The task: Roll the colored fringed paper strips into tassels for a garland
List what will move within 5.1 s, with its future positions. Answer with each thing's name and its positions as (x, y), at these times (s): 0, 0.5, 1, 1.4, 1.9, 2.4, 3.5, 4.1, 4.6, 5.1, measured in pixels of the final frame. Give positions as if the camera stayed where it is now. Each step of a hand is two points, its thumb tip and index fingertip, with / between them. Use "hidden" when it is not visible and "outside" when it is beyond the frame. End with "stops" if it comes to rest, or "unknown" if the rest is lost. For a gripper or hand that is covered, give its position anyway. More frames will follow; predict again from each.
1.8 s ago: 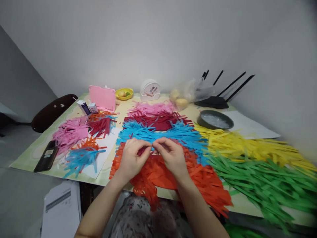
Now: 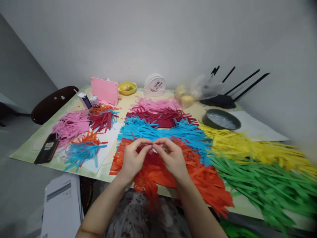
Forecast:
dark red paper tassel: (146, 151) (143, 150) (89, 151) (81, 150) (80, 147) stops
left hand: (151, 145)/(153, 144) (152, 146)/(153, 146) (75, 146)/(77, 141) (95, 147)/(98, 147) (109, 133)/(108, 135) (157, 113)/(156, 109) unknown
right hand: (154, 144)/(154, 146) (158, 140)/(163, 149) (152, 150)/(150, 146) (156, 143)/(154, 141) (162, 110)/(161, 110) (169, 104)/(171, 101) (164, 107)/(163, 105) (164, 105)/(163, 106) (163, 106)/(163, 106) (162, 107)/(163, 104)

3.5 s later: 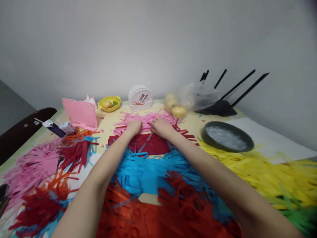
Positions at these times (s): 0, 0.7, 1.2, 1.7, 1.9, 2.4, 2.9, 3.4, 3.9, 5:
pink fringed paper strip: (146, 122) (148, 123) (149, 123) (148, 123) (148, 123) (139, 108) (99, 86) (124, 137) (134, 194) (129, 214)
pink fringed paper strip: hidden hidden hidden hidden hidden (140, 111) (102, 89) (124, 137) (131, 188) (125, 208)
right hand: (153, 127)/(152, 125) (153, 124)/(153, 125) (152, 126)/(153, 125) (151, 126)/(152, 123) (151, 127)/(150, 123) (147, 131)/(148, 127) (145, 131)/(147, 127) (140, 146)/(140, 132) (142, 204)/(143, 209) (126, 236)/(138, 233)

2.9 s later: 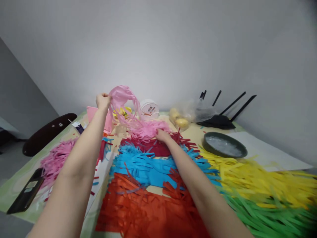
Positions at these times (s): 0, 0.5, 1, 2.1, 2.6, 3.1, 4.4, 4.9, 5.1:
pink fringed paper strip: (121, 97) (141, 132) (146, 175) (142, 187) (182, 164) (173, 160) (154, 201) (158, 209) (163, 215)
pink fringed paper strip: (122, 100) (139, 134) (142, 177) (137, 190) (143, 180) (139, 201) hidden hidden hidden
left hand: (112, 95)/(110, 96) (133, 141)/(133, 143) (141, 188)/(143, 190) (137, 194)/(136, 196) (127, 186)/(128, 188) (137, 189)/(133, 169) (127, 194)/(137, 201) (140, 213)/(143, 190) (152, 231)/(146, 222)
right hand: (153, 135)/(155, 133) (153, 139)/(152, 130) (151, 184)/(152, 189) (141, 198)/(149, 200) (201, 151)/(212, 155) (173, 170)/(170, 174) (178, 213)/(173, 217) (193, 215)/(183, 237) (194, 218)/outside

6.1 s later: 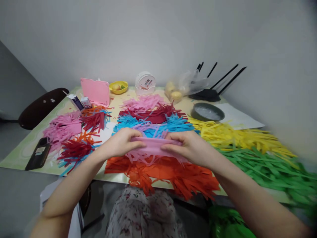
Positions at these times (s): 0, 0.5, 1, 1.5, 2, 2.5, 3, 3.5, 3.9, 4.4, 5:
pink fringed paper strip: (154, 145) (154, 155) (151, 159) (152, 161) (149, 156) (150, 156) (149, 158) (150, 158) (149, 158) (147, 156) (141, 159)
left hand: (146, 145)/(139, 149) (140, 154)/(144, 153) (140, 161)/(137, 167) (140, 158)/(137, 163) (138, 153)/(143, 154) (140, 157)/(140, 154) (138, 155)/(136, 162) (140, 160)/(139, 160) (141, 159)/(137, 165) (144, 154)/(145, 155) (136, 154)/(143, 152)
right hand: (160, 146)/(170, 151) (167, 155)/(164, 156) (168, 162)/(165, 168) (164, 158)/(165, 164) (164, 157)/(160, 155) (161, 158)/(157, 153) (159, 158)/(161, 161) (160, 160)/(162, 162) (157, 158)/(162, 163) (158, 165)/(147, 161) (139, 163)/(136, 162)

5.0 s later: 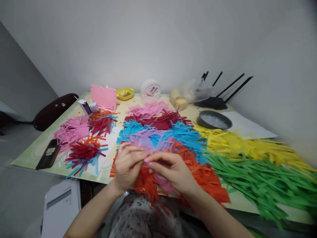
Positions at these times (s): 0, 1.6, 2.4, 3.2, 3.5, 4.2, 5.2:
pink fringed paper strip: (148, 162) (150, 136) (146, 154) (143, 157) (149, 159) (145, 160) (144, 158)
left hand: (143, 157)/(150, 156) (148, 124)/(146, 121) (148, 143)/(148, 145) (148, 150)/(149, 152) (148, 152)/(148, 157) (148, 153)/(150, 152) (146, 151)/(146, 151)
right hand: (147, 166)/(143, 165) (207, 110)/(208, 113) (153, 146)/(150, 148) (151, 149)/(152, 148) (150, 149)/(151, 152) (150, 150)/(150, 150) (151, 144)/(154, 150)

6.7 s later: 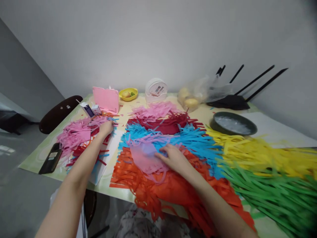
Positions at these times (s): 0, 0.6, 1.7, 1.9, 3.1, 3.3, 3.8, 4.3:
pink fringed paper strip: (147, 156) (162, 156) (166, 156) (168, 162) (156, 157) (160, 163) (164, 164) (160, 164)
left hand: (116, 126)/(113, 124) (160, 154)/(156, 152) (151, 149)/(150, 144) (146, 150)/(149, 154) (144, 161)/(149, 144) (154, 161)/(151, 166) (147, 158)/(152, 155) (145, 161)/(144, 165)
right hand: (156, 154)/(159, 154) (170, 151)/(164, 151) (178, 152)/(171, 147) (185, 158)/(183, 163) (174, 159)/(175, 164) (170, 164)/(171, 166) (179, 164)/(178, 163) (182, 168)/(178, 175)

